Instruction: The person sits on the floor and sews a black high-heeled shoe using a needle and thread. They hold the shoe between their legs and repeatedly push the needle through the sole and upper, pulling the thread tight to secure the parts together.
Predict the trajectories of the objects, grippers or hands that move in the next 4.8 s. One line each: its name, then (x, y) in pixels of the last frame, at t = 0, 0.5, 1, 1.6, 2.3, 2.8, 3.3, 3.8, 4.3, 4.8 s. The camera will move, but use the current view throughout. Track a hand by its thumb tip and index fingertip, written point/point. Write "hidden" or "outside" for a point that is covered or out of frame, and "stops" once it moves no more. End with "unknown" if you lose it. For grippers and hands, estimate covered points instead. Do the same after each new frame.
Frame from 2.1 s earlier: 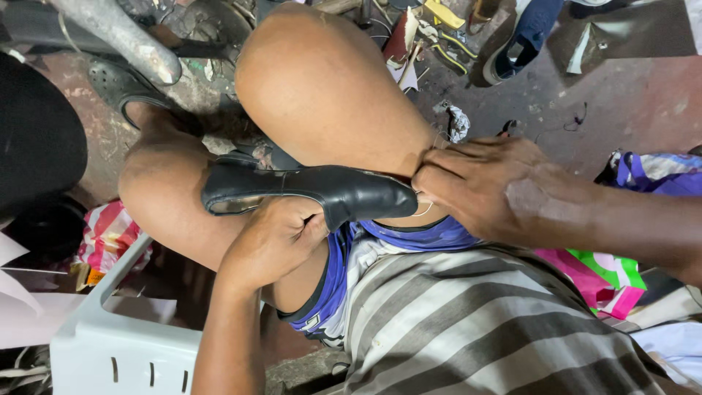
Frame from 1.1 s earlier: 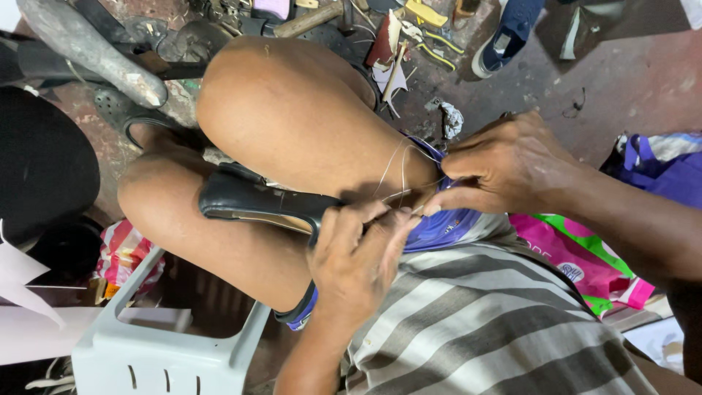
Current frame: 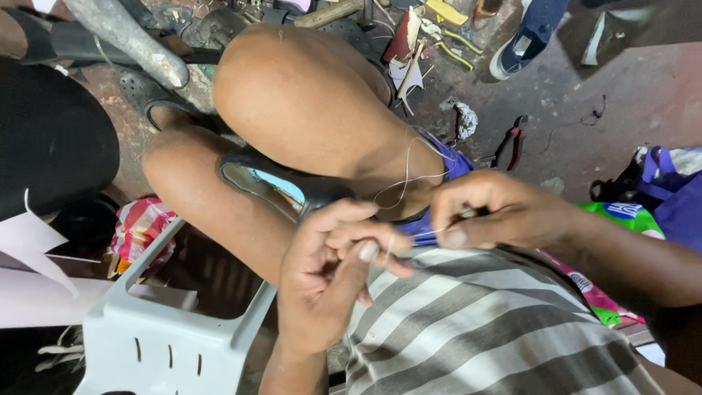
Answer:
black heeled shoe: (298, 192) (298, 192) (298, 192) (298, 192) (380, 237) (385, 224) (377, 227) stops
wooden-handled stitching awl: (465, 215) hidden hidden (477, 230) (472, 240) (486, 212) (495, 198) (492, 217) (487, 222) (489, 234)
white thread: (406, 203) hidden hidden (442, 233) (471, 241) (482, 211) (485, 200) (360, 250) (295, 262) (293, 262)

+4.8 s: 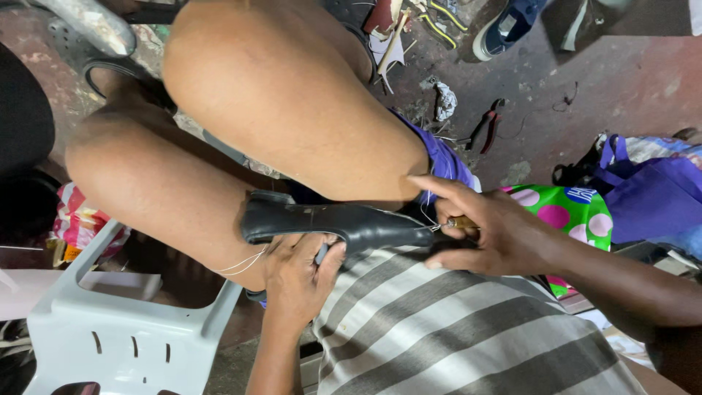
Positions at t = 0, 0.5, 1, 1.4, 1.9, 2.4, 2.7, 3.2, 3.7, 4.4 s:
black heeled shoe: (338, 224) (340, 214) (335, 213) (333, 217) (306, 227) (273, 254) (269, 249) (251, 239) (240, 220) (263, 192)
wooden-handled stitching awl: (456, 224) (444, 225) (473, 192) (442, 184) (415, 210) (364, 279) (337, 316) (342, 291) (375, 244) (388, 208)
white thread: (244, 264) (245, 255) (246, 249) (244, 256) (224, 258) (380, 225) (397, 166) stops
left hand: (339, 242)/(332, 239) (339, 240)/(316, 265) (342, 249)/(340, 237) (349, 254)/(338, 254) (383, 281)/(369, 247) (311, 307)/(307, 242) (319, 308)/(315, 228) (324, 306)/(307, 223) (357, 270)/(330, 226) (375, 228)/(355, 217)
right hand: (433, 266)/(417, 172) (422, 263)/(401, 206) (479, 179)/(469, 196) (429, 182)/(441, 205) (424, 210)/(415, 239) (440, 180)/(403, 161) (383, 304)/(336, 300) (396, 287)/(344, 277) (433, 266)/(384, 243) (434, 222)/(390, 207)

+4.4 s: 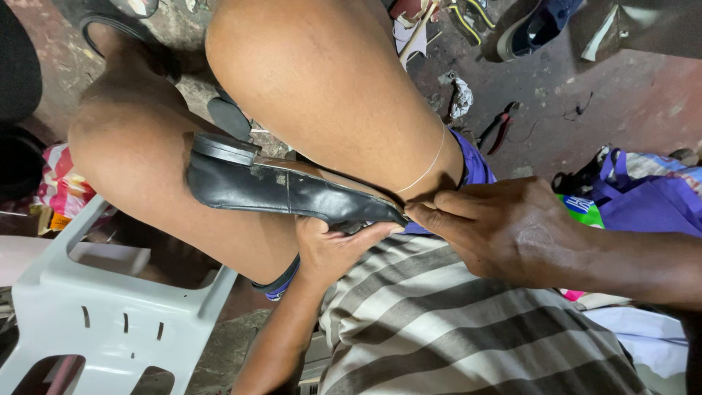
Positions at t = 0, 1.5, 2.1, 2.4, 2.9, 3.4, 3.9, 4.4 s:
black heeled shoe: (292, 183) (322, 180) (315, 190) (312, 180) stops
wooden-handled stitching awl: (412, 208) (446, 182) (439, 196) (431, 205) (415, 200) (416, 201) (427, 196) (429, 211)
white thread: (432, 165) (236, 251) (224, 255) (438, 165) (440, 155) (435, 152) (434, 149) (428, 152)
left hand: (395, 227)/(374, 214) (332, 239)/(301, 229) (314, 208)/(321, 205) (334, 207)/(336, 212) (330, 208)/(320, 223) (330, 209)/(327, 224) (329, 211)/(317, 219) (324, 204)/(328, 209)
right hand: (459, 228)/(416, 208) (459, 190)/(447, 180) (459, 198)/(440, 186) (459, 211)/(441, 201) (451, 223)/(418, 195) (442, 210)/(420, 188) (454, 208)/(437, 185) (427, 220)/(474, 192)

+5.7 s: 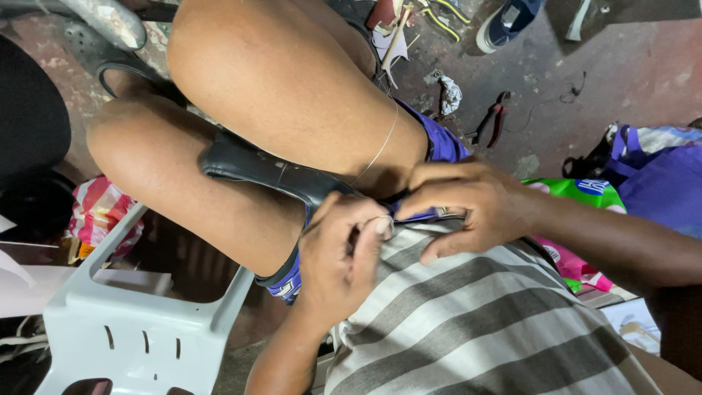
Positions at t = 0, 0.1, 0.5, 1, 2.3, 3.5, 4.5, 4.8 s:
black heeled shoe: (292, 180) (291, 181) (296, 181) (299, 178) (308, 183) (348, 199) (329, 200) (332, 194)
wooden-handled stitching awl: (441, 214) (433, 221) (458, 208) (433, 212) (423, 225) (474, 176) (443, 194) (447, 196)
white thread: (384, 148) (384, 217) (412, 198) (414, 237) (417, 225) (459, 177) (317, 218) (246, 238)
left hand: (381, 218)/(382, 211) (368, 220)/(366, 201) (376, 240)/(379, 190) (424, 255)/(393, 158) (323, 214)/(325, 207) (353, 238)/(353, 219) (279, 237)/(261, 232) (332, 212)/(322, 211)
right hand: (424, 255)/(412, 213) (409, 248)/(392, 211) (449, 226)/(455, 236) (410, 216)/(413, 210) (393, 252)/(390, 206) (448, 206)/(443, 187) (421, 222)/(414, 197) (424, 223)/(413, 197)

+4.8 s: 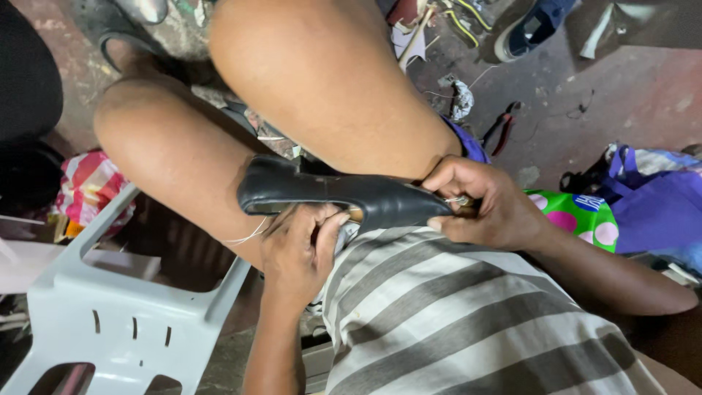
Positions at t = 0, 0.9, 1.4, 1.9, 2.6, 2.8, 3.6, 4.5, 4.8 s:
black heeled shoe: (344, 195) (329, 201) (328, 206) (326, 215) (314, 227) (314, 225) (313, 208) (321, 199) (334, 195)
wooden-handled stitching awl: (462, 204) (490, 176) (442, 166) (452, 180) (384, 306) (386, 299) (413, 238) (418, 232) (434, 221)
white thread: (247, 235) (241, 236) (239, 240) (232, 239) (225, 238) (225, 238) (225, 238) (225, 238) (259, 229)
left hand: (344, 214)/(334, 213) (337, 227)/(335, 220) (346, 239)/(334, 243) (400, 269)/(391, 241) (344, 303)/(336, 238) (348, 317)/(343, 244) (396, 255)/(379, 237) (395, 246)/(388, 232) (252, 257)/(264, 262)
right hand: (435, 230)/(427, 202) (475, 180)/(472, 190) (428, 168)/(439, 193) (457, 180)/(433, 193) (430, 299)/(393, 288) (431, 293)/(389, 282) (447, 249)/(407, 233) (438, 229)/(420, 226) (446, 220)/(429, 215)

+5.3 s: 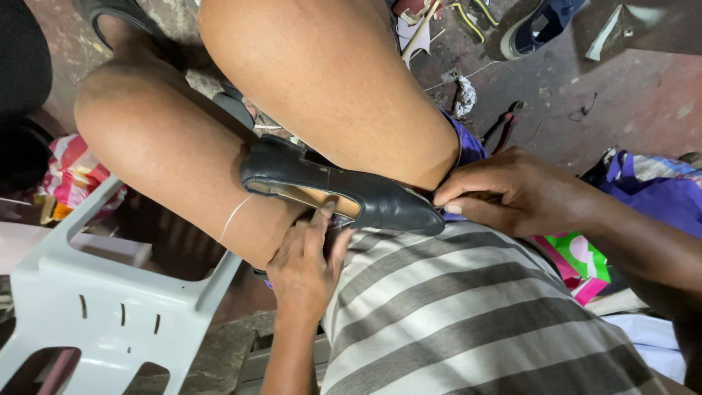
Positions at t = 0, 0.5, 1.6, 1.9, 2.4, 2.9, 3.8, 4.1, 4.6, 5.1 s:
black heeled shoe: (342, 191) (340, 188) (331, 193) (332, 193) (334, 192) (340, 173) (337, 177) (342, 177) (343, 177) (347, 183)
wooden-handled stitching awl: (444, 208) (445, 203) hidden hidden hidden (480, 187) (507, 195) (506, 197) (504, 201) (502, 205)
white thread: (241, 211) (234, 214) (236, 211) (234, 211) (244, 207) (278, 206) (285, 200) (281, 205) (271, 211) (467, 202)
left hand: (351, 228)/(326, 206) (301, 219)/(311, 219) (353, 222)/(350, 236) (352, 219)/(347, 235) (352, 216)/(353, 212) (417, 237)/(403, 207) (449, 250)/(455, 160) (461, 253)/(444, 142) (465, 240)/(434, 128) (345, 225)/(338, 205)
right hand: (453, 207)/(441, 202) (458, 205)/(439, 197) (451, 225)/(431, 215) (455, 206)/(440, 189) (440, 221)/(487, 198) (474, 206)/(503, 184) (493, 211)/(486, 210) (475, 163)/(479, 161) (546, 186)/(521, 123) (503, 197)/(466, 168)

